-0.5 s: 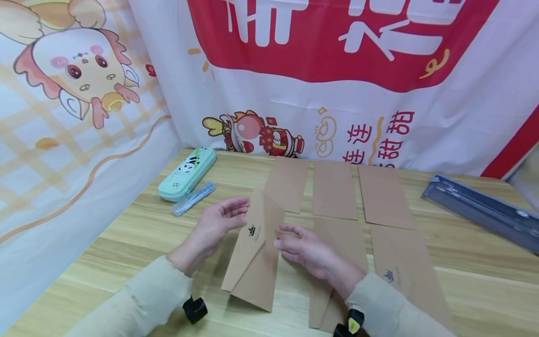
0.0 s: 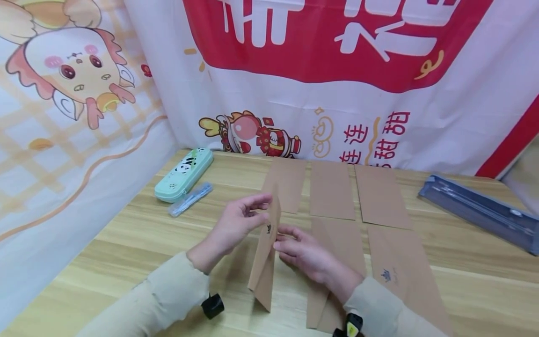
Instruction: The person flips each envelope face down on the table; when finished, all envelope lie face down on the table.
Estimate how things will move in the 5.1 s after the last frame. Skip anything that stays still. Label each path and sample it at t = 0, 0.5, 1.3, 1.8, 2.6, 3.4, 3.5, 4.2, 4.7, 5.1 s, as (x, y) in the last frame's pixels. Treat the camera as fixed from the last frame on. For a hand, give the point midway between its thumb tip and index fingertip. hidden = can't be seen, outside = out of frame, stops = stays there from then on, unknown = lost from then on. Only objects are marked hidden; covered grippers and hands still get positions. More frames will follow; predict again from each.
brown paper envelope: (266, 249) (269, 248) (269, 251) (275, 252) (280, 224) (274, 241) (273, 245) (265, 257) (263, 262) (264, 262)
left hand: (266, 205) (269, 205) (267, 202) (277, 203) (245, 206) (246, 225) (245, 228) (240, 241) (239, 248) (239, 250)
right hand: (271, 235) (282, 220) (263, 224) (274, 224) (300, 219) (296, 235) (296, 238) (286, 250) (284, 253) (284, 255)

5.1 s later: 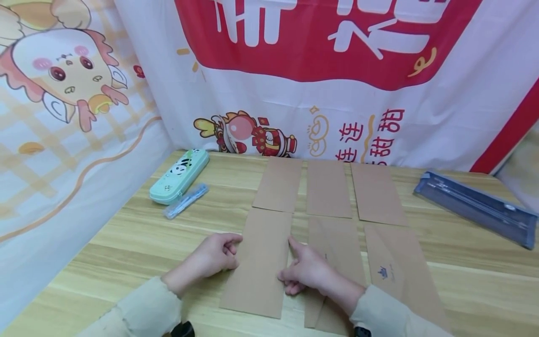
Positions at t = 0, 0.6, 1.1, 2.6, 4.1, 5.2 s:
brown paper envelope: (334, 271) (334, 271) (334, 271) (335, 271) (292, 258) (312, 260)
left hand: (236, 251) (248, 239) (288, 240) (304, 251) (279, 230) (314, 229)
right hand: (281, 255) (293, 236) (343, 235) (356, 257) (304, 249) (314, 237)

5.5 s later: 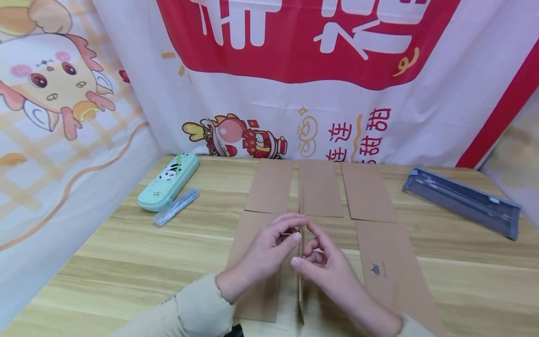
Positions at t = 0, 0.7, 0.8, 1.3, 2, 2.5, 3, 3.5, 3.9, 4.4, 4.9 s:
brown paper envelope: (301, 259) (303, 260) (305, 259) (313, 249) (319, 236) (322, 257) (321, 270) stops
left hand: (301, 228) (297, 228) (299, 228) (300, 227) (283, 229) (289, 250) (289, 265) (289, 267) (291, 261) (314, 239) (343, 232)
right hand: (295, 239) (295, 237) (299, 238) (323, 234) (342, 231) (340, 253) (338, 267) (336, 271) (339, 270) (382, 239) (417, 249)

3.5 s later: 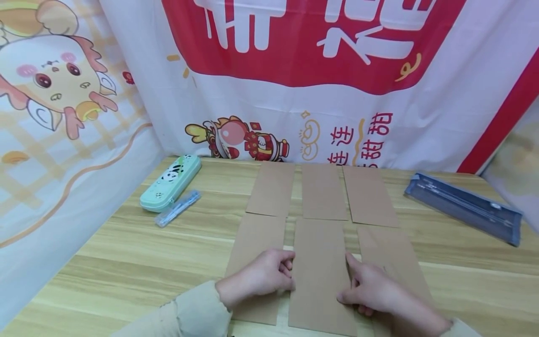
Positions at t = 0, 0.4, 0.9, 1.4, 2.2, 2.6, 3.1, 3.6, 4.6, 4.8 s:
brown paper envelope: (396, 277) (396, 277) (396, 277) (396, 277) (396, 277) (396, 279) (365, 276) (362, 271) (394, 272) (395, 271)
left hand: (290, 270) (292, 263) (316, 241) (344, 235) (360, 243) (359, 239) (333, 238) (339, 226) (384, 223) (384, 223)
right hand: (338, 274) (340, 273) (384, 242) (418, 252) (418, 255) (417, 254) (379, 249) (364, 248) unknown

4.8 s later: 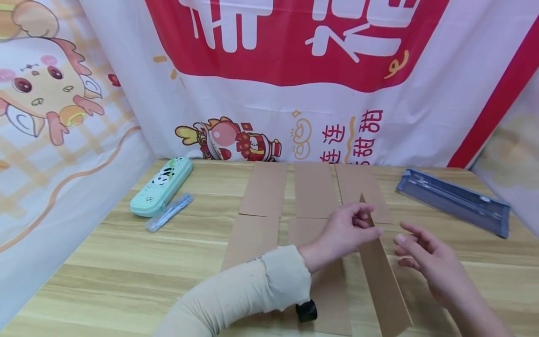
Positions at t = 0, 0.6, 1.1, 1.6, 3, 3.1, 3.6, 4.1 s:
brown paper envelope: (383, 269) (381, 270) (381, 270) (394, 243) (389, 269) (389, 270) (387, 275) (388, 276)
left hand: (374, 220) (370, 217) (362, 215) (345, 220) (350, 242) (350, 243) (349, 250) (351, 251)
right hand: (389, 232) (367, 235) (375, 232) (415, 220) (399, 249) (398, 252) (397, 257) (398, 258)

